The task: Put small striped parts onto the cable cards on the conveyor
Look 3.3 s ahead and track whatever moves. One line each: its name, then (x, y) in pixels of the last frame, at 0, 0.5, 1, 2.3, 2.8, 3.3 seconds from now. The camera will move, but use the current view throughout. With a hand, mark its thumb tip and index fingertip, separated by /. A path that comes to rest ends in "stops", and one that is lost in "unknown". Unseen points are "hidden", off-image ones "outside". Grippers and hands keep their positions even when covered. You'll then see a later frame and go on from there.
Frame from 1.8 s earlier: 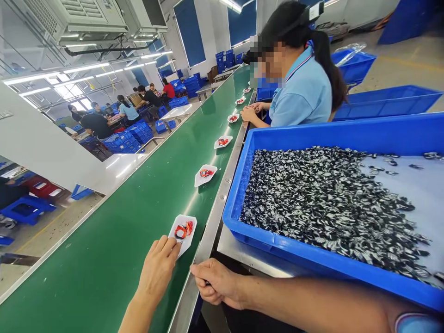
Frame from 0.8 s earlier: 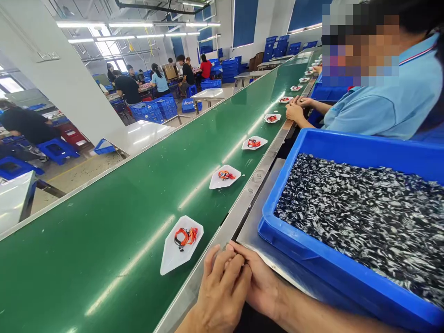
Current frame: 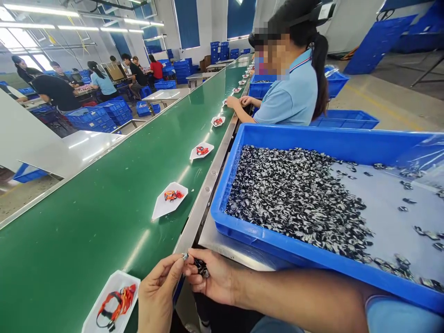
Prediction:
small black-and-white striped part: (185, 256) (169, 246) hidden hidden hidden hidden
small black-and-white striped part: hidden hidden hidden hidden (164, 250) (168, 240)
left hand: (183, 265)/(183, 257) (169, 255)/(164, 249) (141, 240)/(149, 239) (178, 300)/(190, 287) (161, 256)/(165, 243) (165, 245)/(160, 236)
right hand: (190, 252)/(191, 263) (192, 252)/(193, 263) (191, 253)/(194, 264) (152, 292)/(140, 297) (184, 257)/(183, 264) (193, 256)/(193, 263)

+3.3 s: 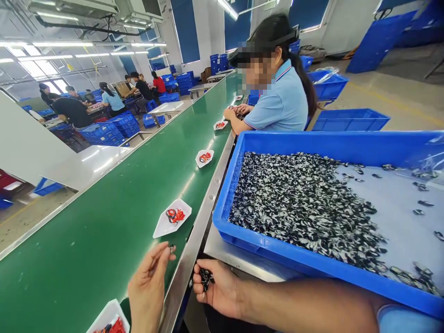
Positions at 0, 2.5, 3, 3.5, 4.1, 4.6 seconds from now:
handful of small striped parts: (206, 277) hidden hidden hidden (219, 178) (222, 177)

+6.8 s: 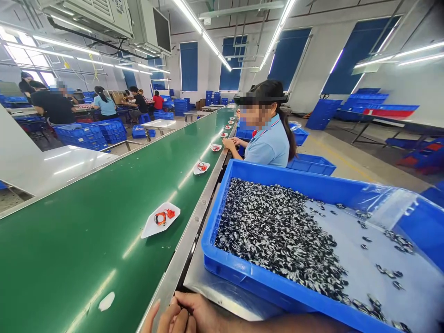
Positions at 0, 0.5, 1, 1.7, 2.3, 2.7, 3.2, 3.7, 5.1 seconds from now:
handful of small striped parts: hidden hidden (184, 318) (184, 314) (180, 328) outside outside (180, 324) (190, 314)
small black-and-white striped part: hidden hidden hidden hidden hidden hidden hidden (144, 294) (138, 274)
right hand: (165, 298)/(171, 298) (169, 296)/(173, 295) (174, 296)/(173, 308) (176, 291)/(174, 306) (171, 299)/(168, 301) unknown

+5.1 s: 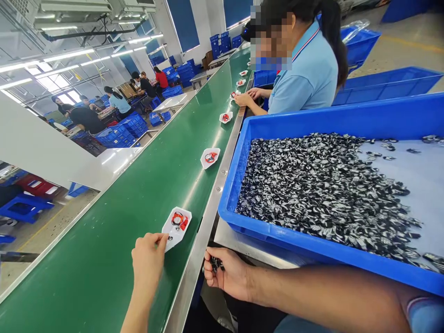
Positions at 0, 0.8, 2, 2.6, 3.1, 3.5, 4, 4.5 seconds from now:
small black-and-white striped part: hidden hidden (188, 242) (179, 213) hidden hidden hidden hidden
left hand: (169, 234)/(168, 238) (210, 267)/(217, 255) (188, 241)/(189, 240) (185, 209)/(187, 210) (184, 226)/(185, 225) (216, 264)/(219, 257) (210, 270)/(217, 263) unknown
right hand: (207, 250)/(208, 258) (205, 248)/(201, 252) (207, 248)/(206, 256) (209, 250)/(210, 257) (208, 249)/(208, 258) (208, 245)/(204, 248) (207, 250)/(205, 256) (206, 252)/(200, 258)

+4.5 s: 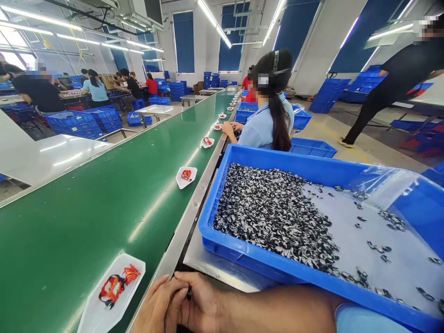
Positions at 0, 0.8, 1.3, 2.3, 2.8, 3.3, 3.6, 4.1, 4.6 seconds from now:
handful of small striped parts: (189, 293) (185, 291) (187, 290) (194, 285) hidden hidden hidden (183, 293) (186, 288)
small black-and-white striped part: hidden (169, 274) (127, 257) hidden hidden hidden hidden hidden hidden
right hand: (177, 274)/(170, 281) (175, 277)/(173, 286) (179, 276)/(177, 286) (185, 272)/(185, 280) (181, 267)/(177, 274) (170, 275)/(167, 279) (168, 278)/(171, 283) (171, 277)/(173, 285) (175, 274)/(171, 281)

